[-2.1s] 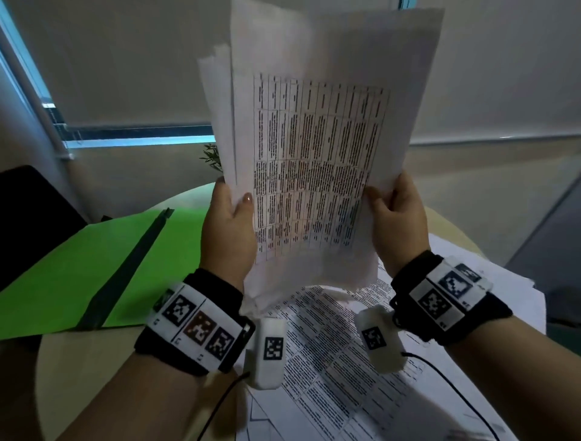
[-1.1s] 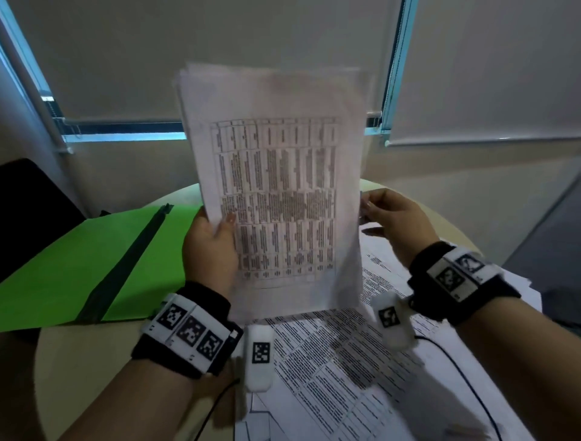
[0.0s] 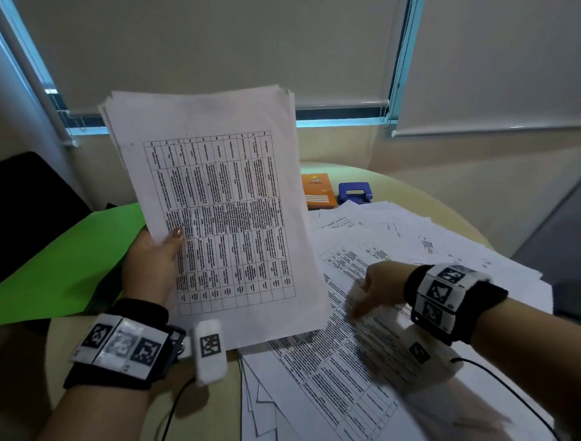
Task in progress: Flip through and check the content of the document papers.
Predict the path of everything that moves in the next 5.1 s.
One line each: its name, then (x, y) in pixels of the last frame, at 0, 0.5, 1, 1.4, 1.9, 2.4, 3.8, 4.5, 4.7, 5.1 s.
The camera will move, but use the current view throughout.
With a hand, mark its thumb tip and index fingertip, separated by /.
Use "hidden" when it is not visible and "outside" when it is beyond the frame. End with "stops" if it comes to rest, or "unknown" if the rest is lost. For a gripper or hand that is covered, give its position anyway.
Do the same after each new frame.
stack of printed papers: (221, 216) (216, 214) (226, 216) (221, 213) (224, 216) (225, 216) (284, 204) (298, 175) (303, 160) (309, 179)
printed table sheet: (340, 338) (376, 325) (374, 321) (372, 322) (373, 325) (376, 313) (313, 208) (297, 186) hidden hidden
left hand: (178, 227)/(181, 221) (177, 227)/(177, 222) (187, 226)/(187, 225) (179, 224)/(176, 212) (184, 226)/(185, 217) (184, 226)/(184, 214) (227, 201)/(227, 194) (228, 191)/(229, 177) (232, 194)/(232, 179) (247, 198)/(245, 187)
right hand: (342, 313)/(377, 304) (377, 292)/(374, 260) (372, 299)/(390, 283) (367, 286)/(381, 257) (362, 292)/(391, 284) (371, 270)/(384, 263) (364, 202)/(359, 200) (361, 181)/(351, 172) (359, 183)/(354, 175) (361, 195)/(363, 187)

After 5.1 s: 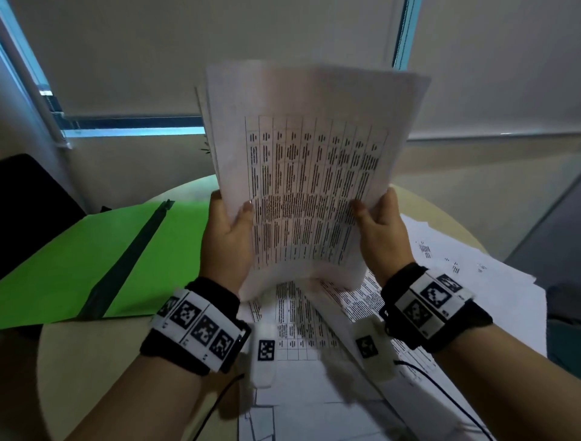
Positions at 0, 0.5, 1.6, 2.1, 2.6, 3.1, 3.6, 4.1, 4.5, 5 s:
stack of printed papers: (307, 184) (276, 199) (227, 201) (233, 200) (237, 207) (222, 206) (240, 212) (302, 222) (303, 225) (277, 220)
printed table sheets: (374, 305) (374, 305) (377, 283) (345, 303) (331, 305) (360, 272) (358, 239) (315, 230) (309, 232) hidden
left hand: (244, 202)/(242, 191) (222, 213)/(225, 205) (174, 210)/(173, 206) (180, 211)/(179, 204) (182, 215)/(182, 210) (170, 215)/(171, 209) (189, 212)/(189, 207) (233, 210)/(245, 217) (247, 208)/(256, 215) (218, 230)/(220, 221)
right hand: (358, 200)/(360, 192) (358, 207)/(358, 207) (417, 235)/(426, 252) (346, 285)/(376, 285) (352, 285)/(371, 282) (400, 247)/(408, 250) (402, 228)/(394, 224) (364, 217)/(359, 210) (357, 213)/(350, 212) (351, 219)/(353, 222)

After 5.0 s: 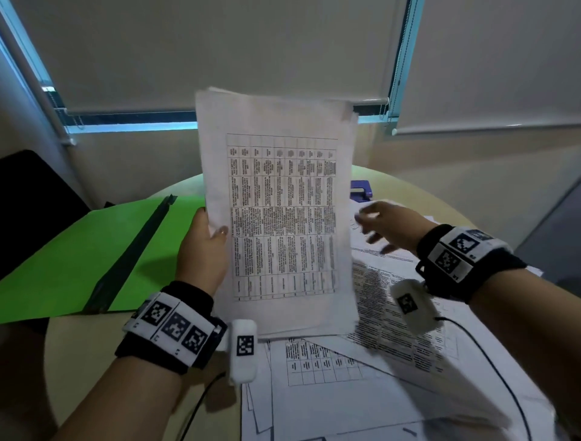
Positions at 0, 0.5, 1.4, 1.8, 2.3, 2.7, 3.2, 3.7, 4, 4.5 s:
stack of printed papers: (280, 215) (243, 214) (230, 211) (235, 212) (235, 211) (218, 208) (238, 207) (297, 210) (301, 213) (310, 147)
printed table sheets: (395, 318) (380, 313) (381, 303) (384, 306) (383, 304) (387, 244) (364, 198) (317, 220) (311, 220) hidden
left hand: (220, 224)/(222, 216) (188, 225)/(187, 215) (177, 224)/(178, 213) (180, 225)/(182, 210) (182, 223)/(185, 209) (162, 220)/(163, 210) (195, 218)/(193, 207) (243, 217)/(246, 216) (228, 208)/(244, 211) (244, 183)/(241, 171)
right hand: (354, 213)/(357, 216) (385, 290)/(394, 263) (384, 278)/(393, 248) (383, 282)/(394, 247) (384, 248)/(389, 246) (430, 201)/(435, 210) (417, 192)/(420, 197) (373, 198)/(373, 204) (365, 204)/(365, 208) (377, 168)/(377, 168)

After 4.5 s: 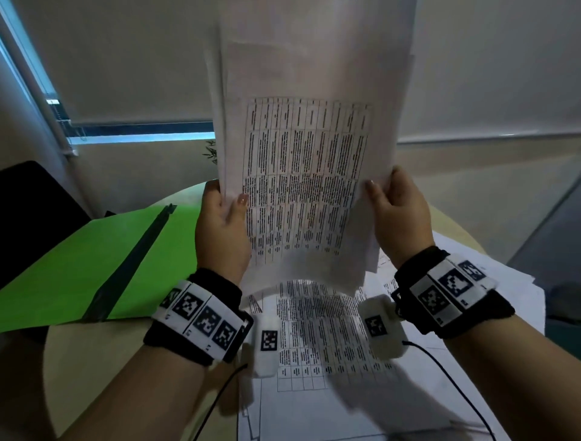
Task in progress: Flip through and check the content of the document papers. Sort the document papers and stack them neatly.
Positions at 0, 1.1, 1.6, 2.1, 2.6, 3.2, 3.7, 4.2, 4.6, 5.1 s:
stack of printed papers: (304, 159) (310, 183) (302, 194) (307, 203) (310, 192) (256, 230) (223, 242) (210, 238) stops
printed table sheets: (327, 327) (327, 327) (327, 327) (327, 327) (327, 327) (327, 327) (331, 323) (356, 295) (353, 317) (349, 315)
left hand: (241, 193)/(239, 182) (245, 182)/(252, 179) (245, 186)/(247, 184) (241, 199)/(246, 190) (253, 211)/(256, 203) (204, 231)/(205, 228) (174, 246)/(175, 242) (163, 241)/(164, 239) (163, 240)/(163, 237) (158, 241)/(160, 236)
right hand: (369, 178)/(368, 178) (373, 196)/(375, 193) (354, 109)/(378, 29) (363, 165)/(406, 124) (368, 207)/(363, 203) (371, 263)/(386, 269) (372, 294)/(391, 301) (402, 255)/(421, 272) (381, 292)/(393, 260) (375, 288)/(383, 252)

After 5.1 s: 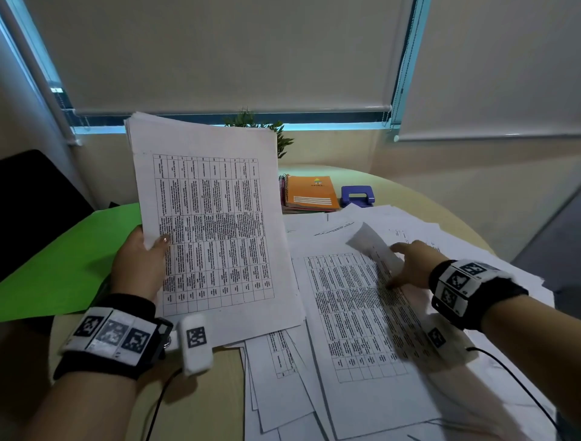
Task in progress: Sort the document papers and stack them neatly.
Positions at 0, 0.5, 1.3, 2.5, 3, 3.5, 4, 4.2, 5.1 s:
stack of printed papers: (213, 229) (211, 227) (211, 227) (297, 229) (291, 233) (234, 225) (218, 224) (219, 224) (232, 224)
printed table sheets: (361, 311) (360, 292) (355, 307) (307, 227) (296, 230) hidden hidden hidden hidden
printed table sheets: hidden hidden hidden hidden hidden (361, 271) (349, 279) (350, 279) (380, 307)
left hand: (166, 232)/(168, 228) (163, 232)/(166, 225) (163, 229)/(165, 225) (236, 223)/(245, 223) (238, 228)/(241, 220) (185, 227)/(185, 220) (166, 228)/(166, 220) (168, 228)/(167, 218) (183, 227)/(183, 218)
right hand: (382, 285)/(391, 249) (395, 255)/(408, 263) (378, 281)/(395, 279) (351, 213)/(356, 208) (346, 210)/(342, 211) (374, 286)/(381, 260) (357, 280)/(377, 273) (343, 259)/(347, 231) (373, 258)/(385, 256)

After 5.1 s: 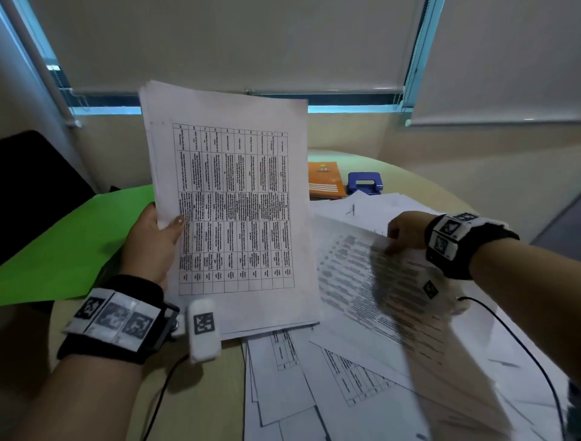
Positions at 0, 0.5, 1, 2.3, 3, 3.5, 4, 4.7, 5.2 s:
printed table sheets: (386, 298) (399, 270) (400, 278) (375, 290) (374, 315) (370, 304) (414, 281) (435, 236) (465, 156)
right hand: (380, 248)/(393, 246) (446, 276)/(458, 273) (445, 261)/(466, 270) (429, 299)/(450, 304) (410, 288)/(449, 306) (416, 279)/(438, 293) (442, 278)/(477, 285) (486, 225)/(492, 232) (520, 144)/(510, 151)

